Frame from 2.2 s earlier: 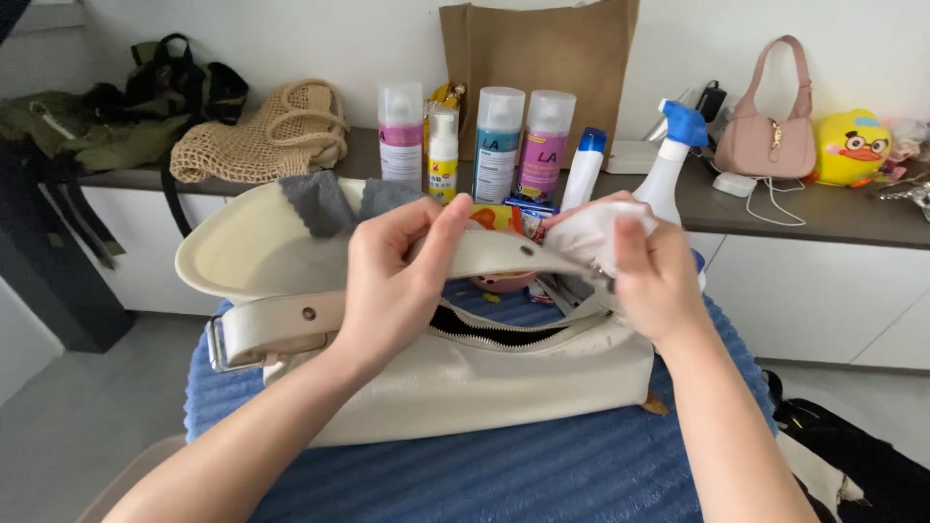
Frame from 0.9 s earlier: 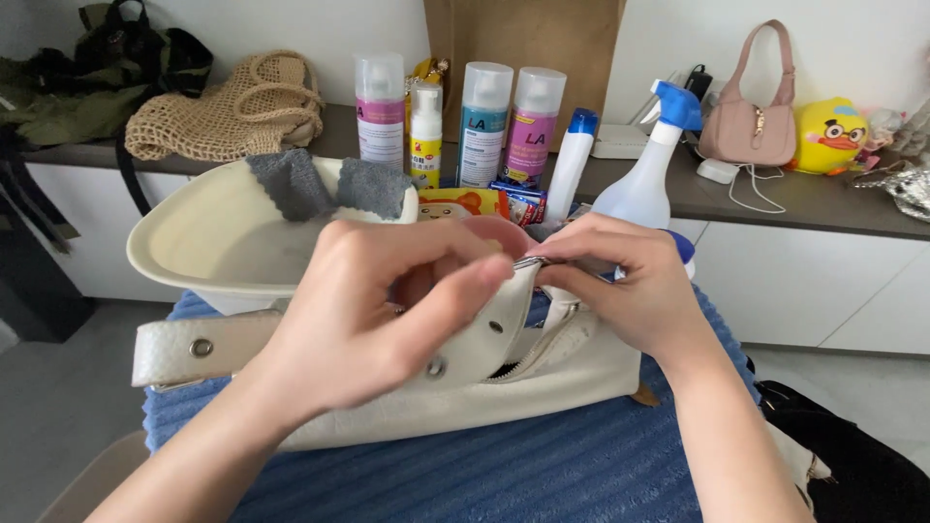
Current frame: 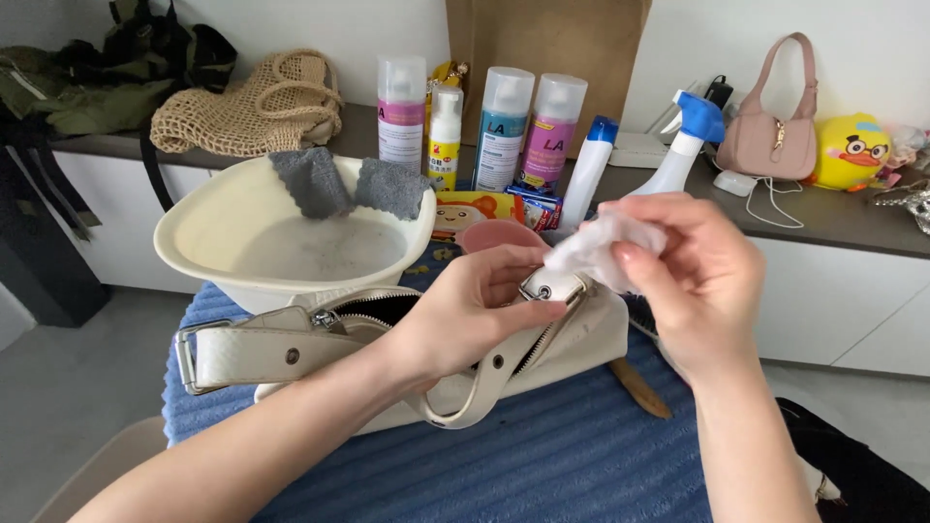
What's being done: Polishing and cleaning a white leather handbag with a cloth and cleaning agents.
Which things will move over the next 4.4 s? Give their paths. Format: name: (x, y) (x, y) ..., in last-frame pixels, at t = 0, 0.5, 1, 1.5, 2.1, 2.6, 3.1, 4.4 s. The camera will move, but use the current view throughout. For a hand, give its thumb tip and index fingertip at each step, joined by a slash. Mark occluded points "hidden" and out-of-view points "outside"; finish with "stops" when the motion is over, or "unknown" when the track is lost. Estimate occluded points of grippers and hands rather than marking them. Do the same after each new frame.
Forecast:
white leather handbag: (436, 356) (442, 357) (433, 356) (424, 349) (411, 355) (412, 356) (415, 360) (424, 357)
white wiping cloth: (603, 247) (631, 268) (676, 204) (607, 260) (591, 273) (662, 245) (657, 270) hidden
left hand: (563, 310)/(567, 263) (567, 324)/(574, 264) (559, 328)/(574, 265) (547, 313)/(544, 256) (568, 334)/(565, 280) (572, 349)/(580, 293) (541, 340)/(574, 280) (515, 316)/(526, 276)
right hand: (617, 250)/(606, 233) (662, 242)/(636, 265) (715, 189)/(736, 203) (629, 239)/(624, 270) (575, 255)/(634, 205) (665, 212)/(706, 170) (690, 211)/(683, 204) (591, 270)/(571, 288)

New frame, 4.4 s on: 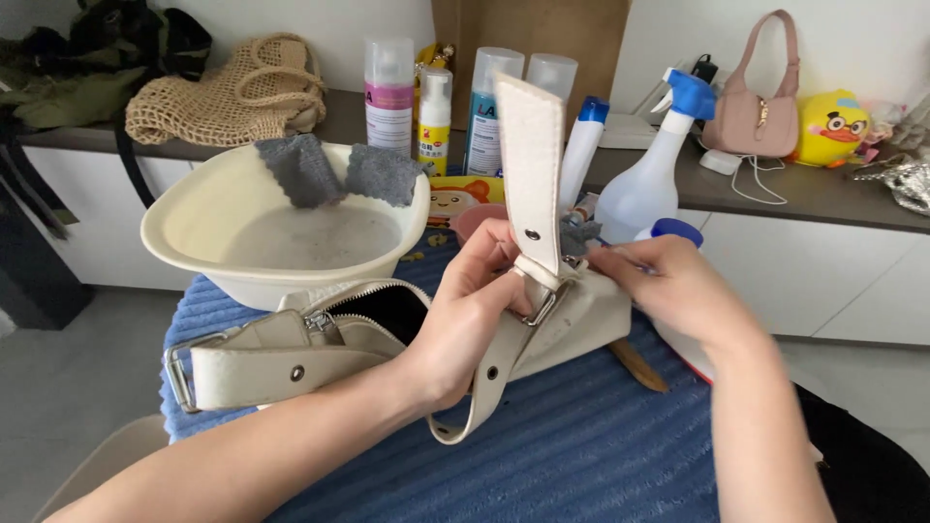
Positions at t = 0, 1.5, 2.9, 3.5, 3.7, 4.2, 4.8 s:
white leather handbag: (429, 341) (432, 357) (433, 411) (406, 404) (389, 410) (428, 403) (458, 442)
white wiping cloth: hidden (610, 266) (787, 216) (418, 366) (481, 376) (667, 383) (759, 198)
left hand: (520, 296)/(531, 256) (588, 412)/(625, 335) (390, 462)/(412, 418) (398, 489)/(407, 418) (330, 511)/(375, 446) outside/(274, 470) (186, 398)/(269, 367)
right hand: (591, 249)/(572, 268) (580, 283)/(578, 288) (749, 227)/(737, 214) (431, 452)/(405, 403) (508, 456)/(466, 426) (687, 463)/(642, 347) (727, 233)/(713, 259)

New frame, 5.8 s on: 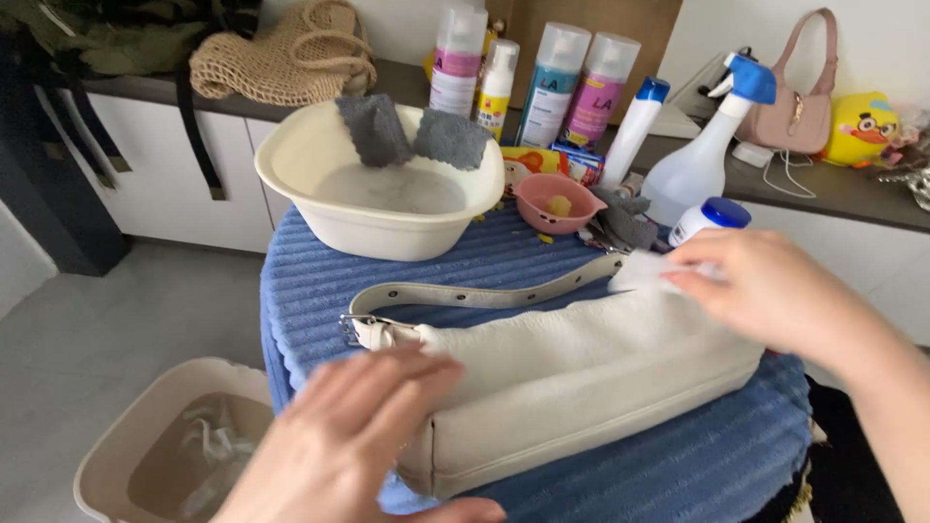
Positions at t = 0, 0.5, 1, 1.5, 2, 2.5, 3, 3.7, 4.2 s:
white leather handbag: (574, 381) (574, 391) (548, 384) (532, 387) (549, 367) (567, 367) (567, 369) (575, 385) (570, 420)
white wiping cloth: (654, 272) (667, 269) (614, 349) (603, 323) (705, 299) (518, 373) (738, 314) (667, 377) (828, 315)
left hand: (497, 512)/(466, 374) (495, 494)/(503, 497) (496, 454)/(500, 465) (467, 463)/(497, 461) (486, 444)/(502, 454) (517, 449)/(500, 449) (473, 462)/(502, 449) (471, 503)/(505, 469) outside/(455, 461)
right hand: (673, 277)/(661, 274) (698, 298)/(687, 290) (613, 408)/(587, 355) (548, 379)/(565, 332) (681, 381)/(649, 347) (530, 486)/(486, 424) (750, 413)/(740, 352) (696, 434)/(702, 384) (899, 307)/(895, 291)

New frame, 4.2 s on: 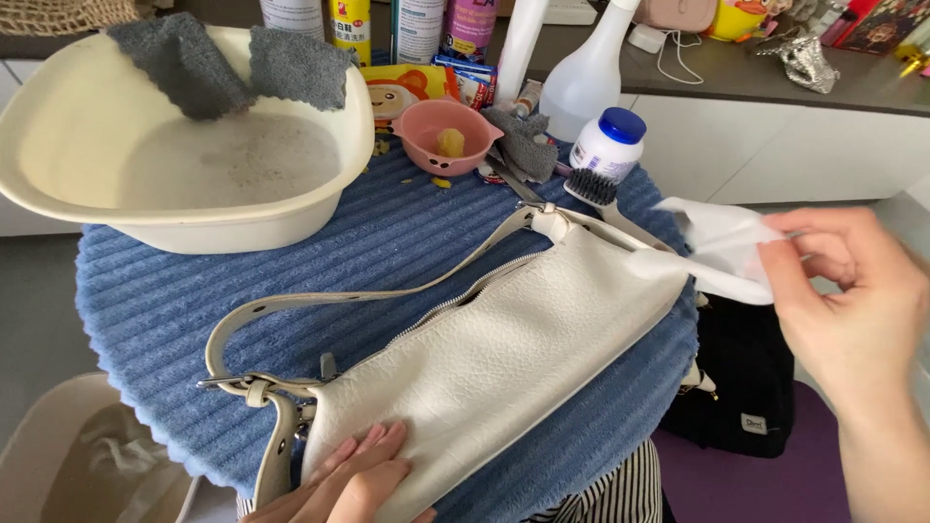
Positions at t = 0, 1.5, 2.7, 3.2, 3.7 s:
white leather handbag: (494, 370) (484, 361) (443, 326) (442, 300) (465, 278)
white wiping cloth: (719, 250) (555, 390) (528, 320) (518, 242) (349, 295)
left hand: (391, 517)/(389, 435) (432, 495)/(404, 465) (344, 438)/(365, 380) (390, 385)/(359, 355) (403, 387)/(355, 370)
right hand: (780, 237)/(777, 222) (588, 378)/(526, 356) (580, 307)/(485, 286) (538, 238)/(530, 245) (376, 407)/(359, 332)

